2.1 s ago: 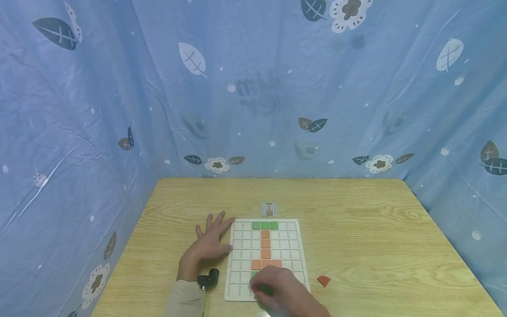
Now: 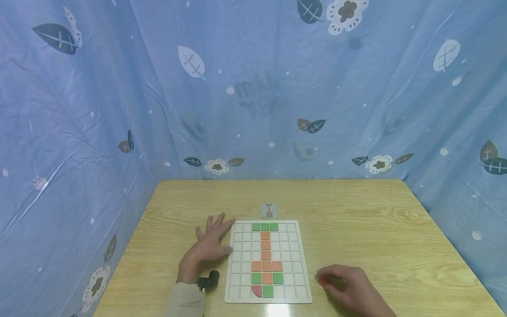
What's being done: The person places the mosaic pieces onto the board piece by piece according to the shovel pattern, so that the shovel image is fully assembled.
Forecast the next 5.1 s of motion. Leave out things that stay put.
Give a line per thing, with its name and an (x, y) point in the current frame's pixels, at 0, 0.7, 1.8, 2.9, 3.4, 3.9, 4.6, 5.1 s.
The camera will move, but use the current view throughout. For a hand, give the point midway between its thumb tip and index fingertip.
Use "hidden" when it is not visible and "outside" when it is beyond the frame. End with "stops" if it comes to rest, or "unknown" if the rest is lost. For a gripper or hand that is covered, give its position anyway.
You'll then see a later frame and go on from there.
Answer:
red quarter-circle mosaic piece: (323, 284) (320, 277) (322, 277) (319, 277) (302, 277) (282, 286) (277, 290) (278, 288)
right hand: (321, 285) (314, 280) (319, 280) (316, 281) (301, 281) (280, 293) (275, 297) (273, 295)

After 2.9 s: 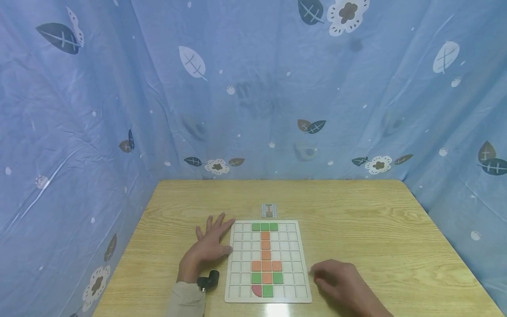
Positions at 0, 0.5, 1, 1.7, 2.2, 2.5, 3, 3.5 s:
red quarter-circle mosaic piece: (319, 276) (302, 276) (282, 285) stops
right hand: (316, 281) (301, 280) (281, 292) (275, 296) (273, 294) (273, 294) (272, 298) (275, 294)

